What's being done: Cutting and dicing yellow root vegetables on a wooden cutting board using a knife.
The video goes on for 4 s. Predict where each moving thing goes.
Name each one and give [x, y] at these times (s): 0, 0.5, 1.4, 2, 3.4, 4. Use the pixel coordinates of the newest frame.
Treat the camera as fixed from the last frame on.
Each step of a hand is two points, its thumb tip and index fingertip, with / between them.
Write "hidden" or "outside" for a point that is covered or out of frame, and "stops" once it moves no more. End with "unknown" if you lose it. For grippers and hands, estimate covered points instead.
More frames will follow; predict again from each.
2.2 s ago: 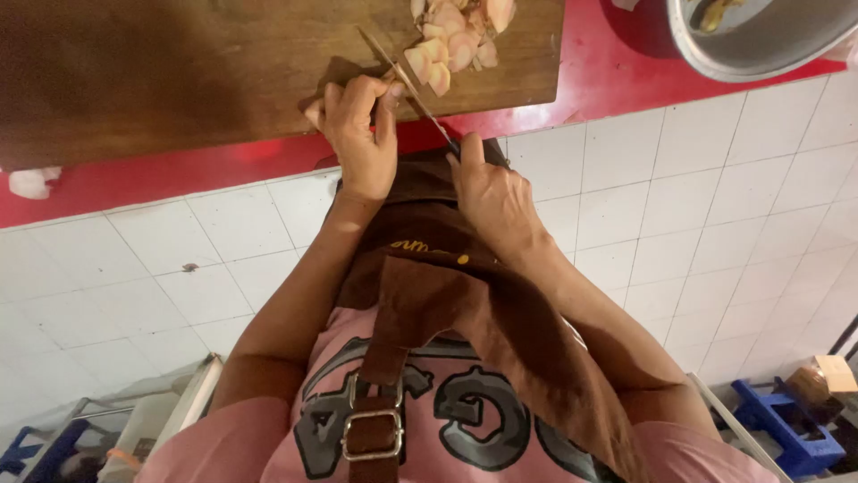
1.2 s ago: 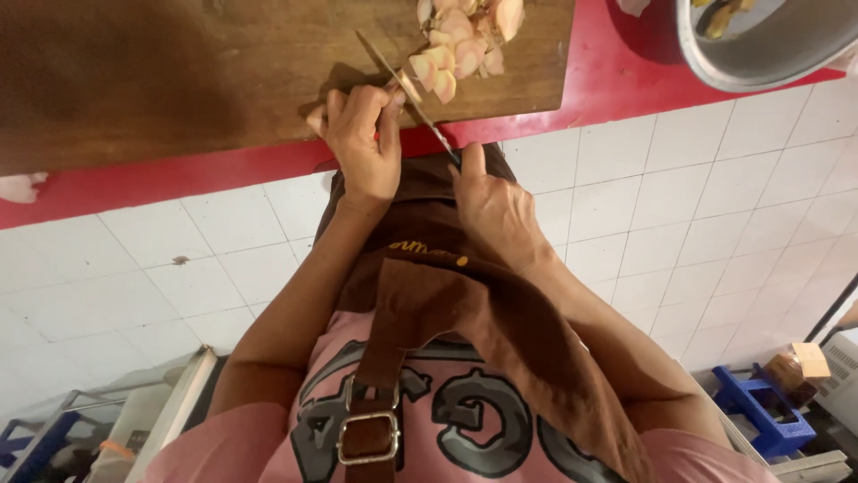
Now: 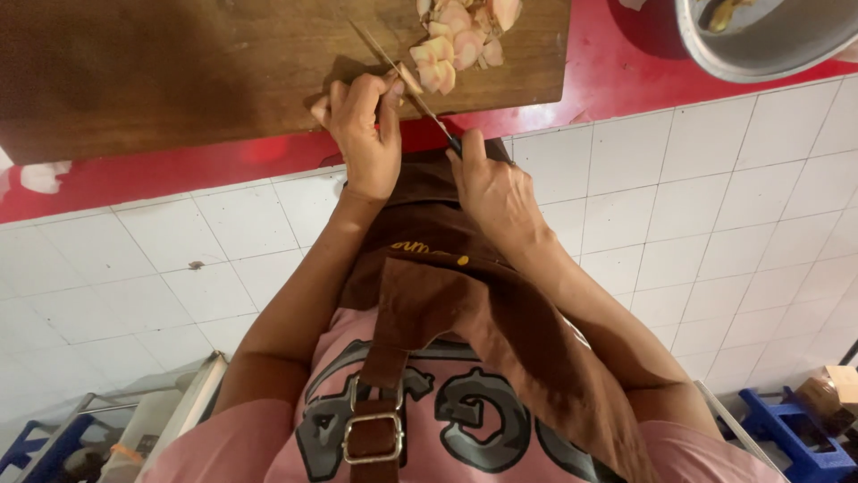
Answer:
black-handled kitchen knife: [421, 105] [420, 104] [432, 77] [417, 101] [422, 94] [426, 103]
pale pink galangal root piece: [395, 82] [392, 83] [398, 80] [391, 86] [407, 95] [409, 97]
left hand: [393, 84]/[395, 105] [391, 83]/[390, 108] [400, 91]/[394, 96] [396, 88]/[393, 105] [415, 101]/[405, 98] [417, 104]/[401, 107]
right hand: [451, 160]/[472, 153] [444, 159]/[468, 154] [451, 129]/[471, 121] [449, 152]/[470, 142] [443, 146]/[462, 138] [463, 145]/[468, 132]

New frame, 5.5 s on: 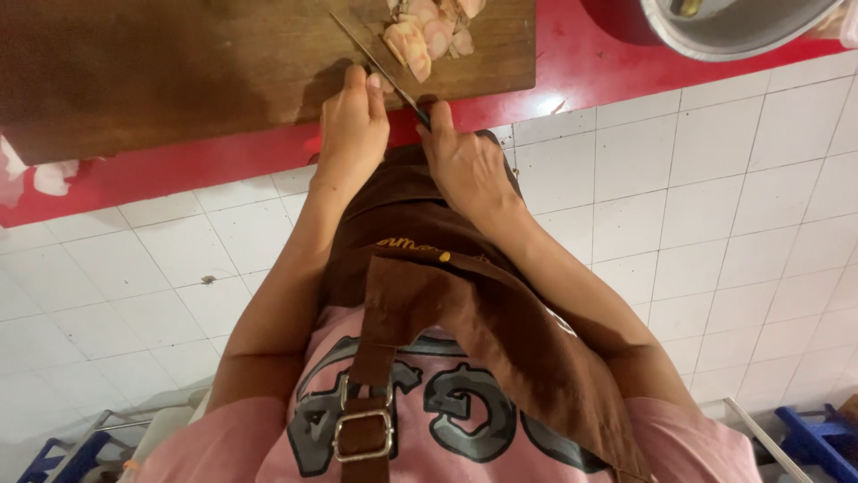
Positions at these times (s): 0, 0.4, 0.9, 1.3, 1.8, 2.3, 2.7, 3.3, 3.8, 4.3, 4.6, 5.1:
black-handled kitchen knife: [398, 89] [406, 106] [393, 86] [390, 73] [406, 106] [390, 86] [394, 81] [401, 102] [397, 94] [398, 79] [399, 93] [395, 90]
left hand: [375, 78]/[372, 98] [368, 87]/[371, 101] [372, 82]/[374, 96] [381, 78]/[376, 91] [368, 92]/[378, 99] [378, 84]/[375, 86] [371, 90]/[372, 84] [364, 99]/[380, 96] [377, 87]/[374, 85] [377, 79]/[375, 91] [360, 97]/[377, 85] [370, 91]/[376, 87]
right hand: [423, 133]/[440, 123] [432, 149]/[452, 146] [416, 130]/[434, 124] [437, 126]/[429, 117] [428, 150]/[448, 148] [437, 135]/[433, 123] [420, 129]/[430, 124] [426, 150]/[443, 146] [417, 138]/[436, 130] [421, 123]/[432, 116] [421, 143]/[439, 141] [417, 141]/[436, 139]

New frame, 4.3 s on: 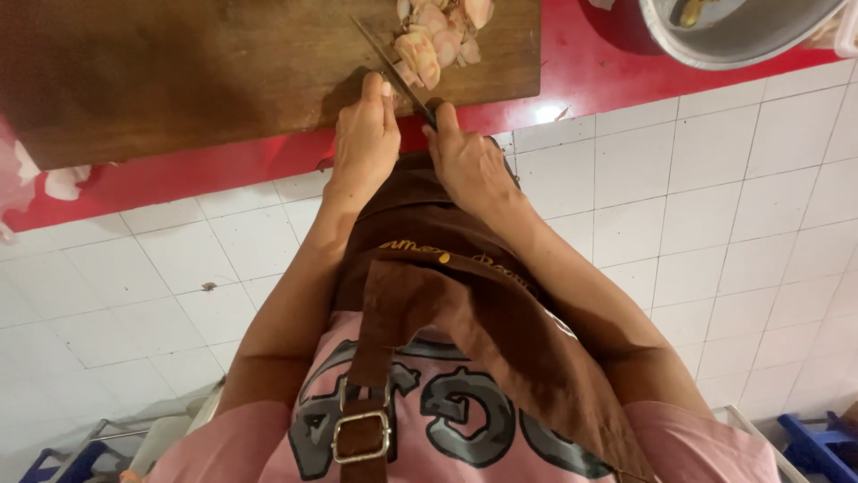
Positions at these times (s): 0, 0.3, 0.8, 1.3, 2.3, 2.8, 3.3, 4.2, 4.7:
black-handled kitchen knife: [408, 90] [408, 103] [405, 100] [391, 87] [408, 105] [408, 110] [406, 106] [402, 94] [404, 95]
left hand: [387, 90]/[385, 102] [370, 108]/[387, 96] [380, 102]/[385, 97] [383, 92]/[381, 97] [377, 105]/[365, 95] [366, 98]/[370, 98] [362, 94]/[367, 102] [369, 95]/[366, 97] [383, 105]/[379, 106]
right hand: [429, 132]/[440, 125] [429, 152]/[447, 150] [425, 149]/[443, 148] [428, 138]/[429, 126] [429, 149]/[444, 149] [424, 156]/[440, 155] [420, 150]/[442, 151] [421, 138]/[433, 126] [415, 138]/[433, 125]

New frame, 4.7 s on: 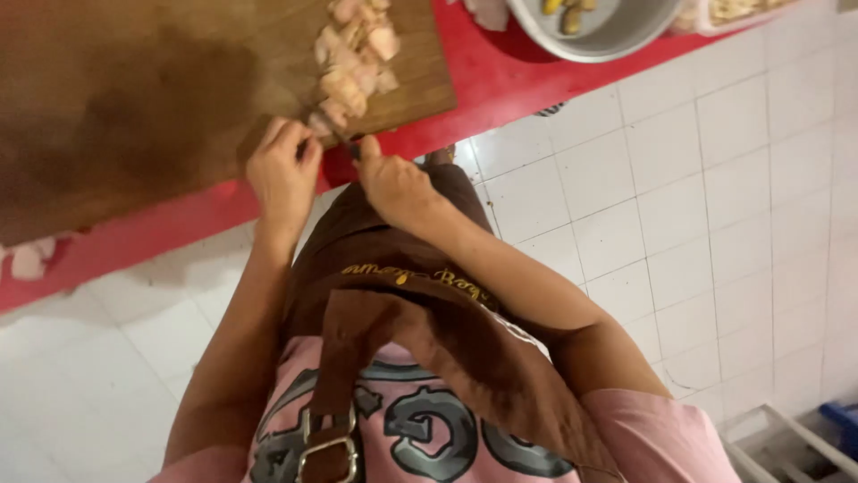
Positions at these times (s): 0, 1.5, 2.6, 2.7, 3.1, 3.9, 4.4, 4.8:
black-handled kitchen knife: [337, 131] [391, 111] outside outside outside outside [514, 6] [365, 75]
pile of pale pink galangal slices: [355, 59] [356, 53] outside outside outside outside stops
yellow peeled root piece: outside outside outside outside outside [455, 6] [372, 57] [268, 116]
left hand: [314, 140]/[309, 141] [317, 116]/[302, 85] outside outside outside outside [386, 57]/[368, 47] [271, 124]/[255, 120]
right hand: [354, 167]/[370, 154] [434, 126]/[436, 95] [467, 9]/[494, 2] [459, 16]/[482, 10] [479, 6]/[505, 6] [667, 13]/[666, 27] [543, 51]/[548, 48] [407, 98]/[420, 89]

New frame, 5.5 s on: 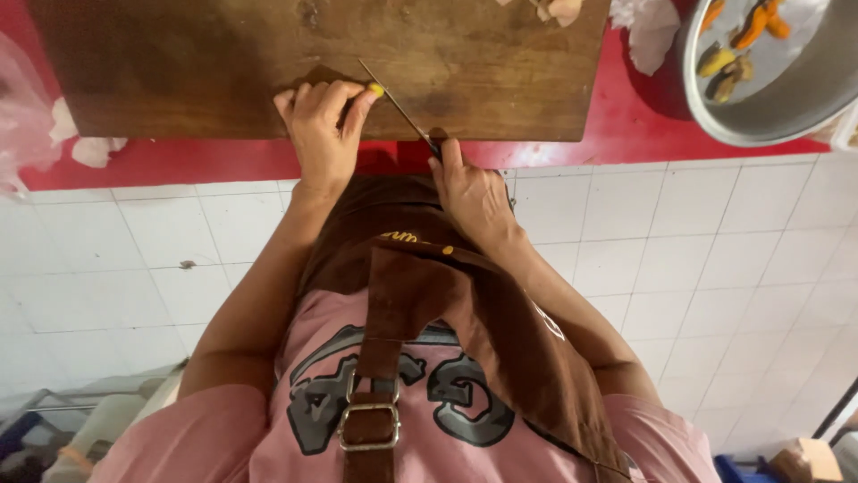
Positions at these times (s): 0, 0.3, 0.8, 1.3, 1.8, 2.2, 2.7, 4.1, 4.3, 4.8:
black-handled kitchen knife: [412, 123] [396, 123] [402, 128] [400, 130] [399, 119] [402, 137] [402, 122] [396, 127] [391, 117] [397, 135]
left hand: [375, 92]/[362, 102] [372, 97]/[360, 110] [377, 96]/[364, 109] [368, 95]/[361, 115] [368, 99]/[366, 108] [365, 99]/[363, 117] [366, 104]/[366, 111] [374, 109]/[367, 111] [369, 110]/[366, 110] [366, 105]/[360, 114]
right hand: [435, 163]/[447, 154] [423, 170]/[441, 173] [420, 176]/[435, 177] [423, 180]/[442, 182] [419, 163]/[433, 160] [424, 186]/[441, 183] [420, 167]/[435, 165] [418, 170]/[431, 174] [407, 159]/[425, 161] [417, 182]/[434, 183]

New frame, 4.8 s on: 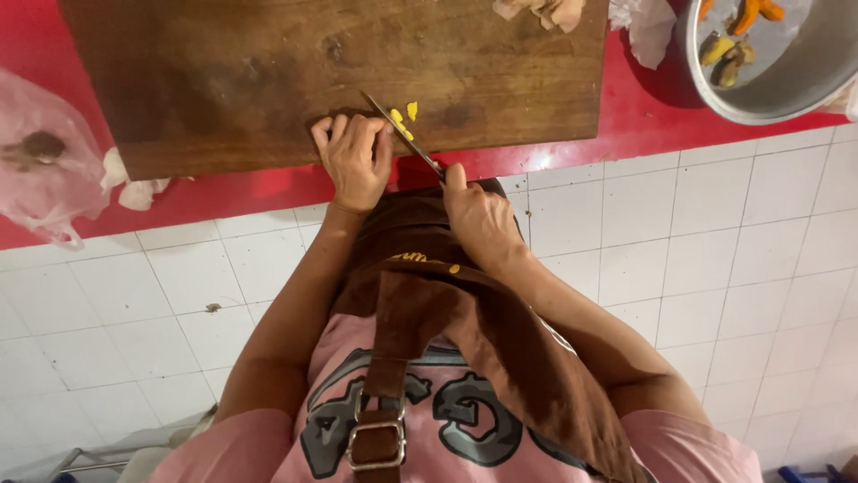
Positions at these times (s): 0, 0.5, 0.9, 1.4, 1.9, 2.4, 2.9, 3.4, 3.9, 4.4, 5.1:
black-handled kitchen knife: [418, 150] [416, 134] [418, 147] [418, 147] [415, 106] [432, 104] [443, 107] [431, 113] [433, 112] [426, 108] [430, 118]
yellow peeled root piece: [385, 125] [391, 123] [384, 121] [384, 120] [392, 94] [401, 78] [401, 66] stops
left hand: [388, 124]/[384, 133] [392, 128]/[385, 127] [391, 125]/[385, 126] [390, 121]/[382, 123] [401, 100]/[390, 99] [400, 83]/[392, 83] [399, 68]/[396, 75] [400, 69]/[400, 70] [402, 70]/[402, 78] [401, 71]/[402, 81] [397, 71]/[394, 85]
right hand: [441, 192]/[457, 192] [433, 172]/[448, 174] [444, 190]/[456, 190] [438, 181]/[452, 186] [436, 149]/[452, 151] [442, 143]/[462, 141] [455, 148]/[473, 150] [450, 159]/[465, 154] [449, 154]/[465, 153] [471, 162]/[462, 152] [458, 162]/[467, 165]

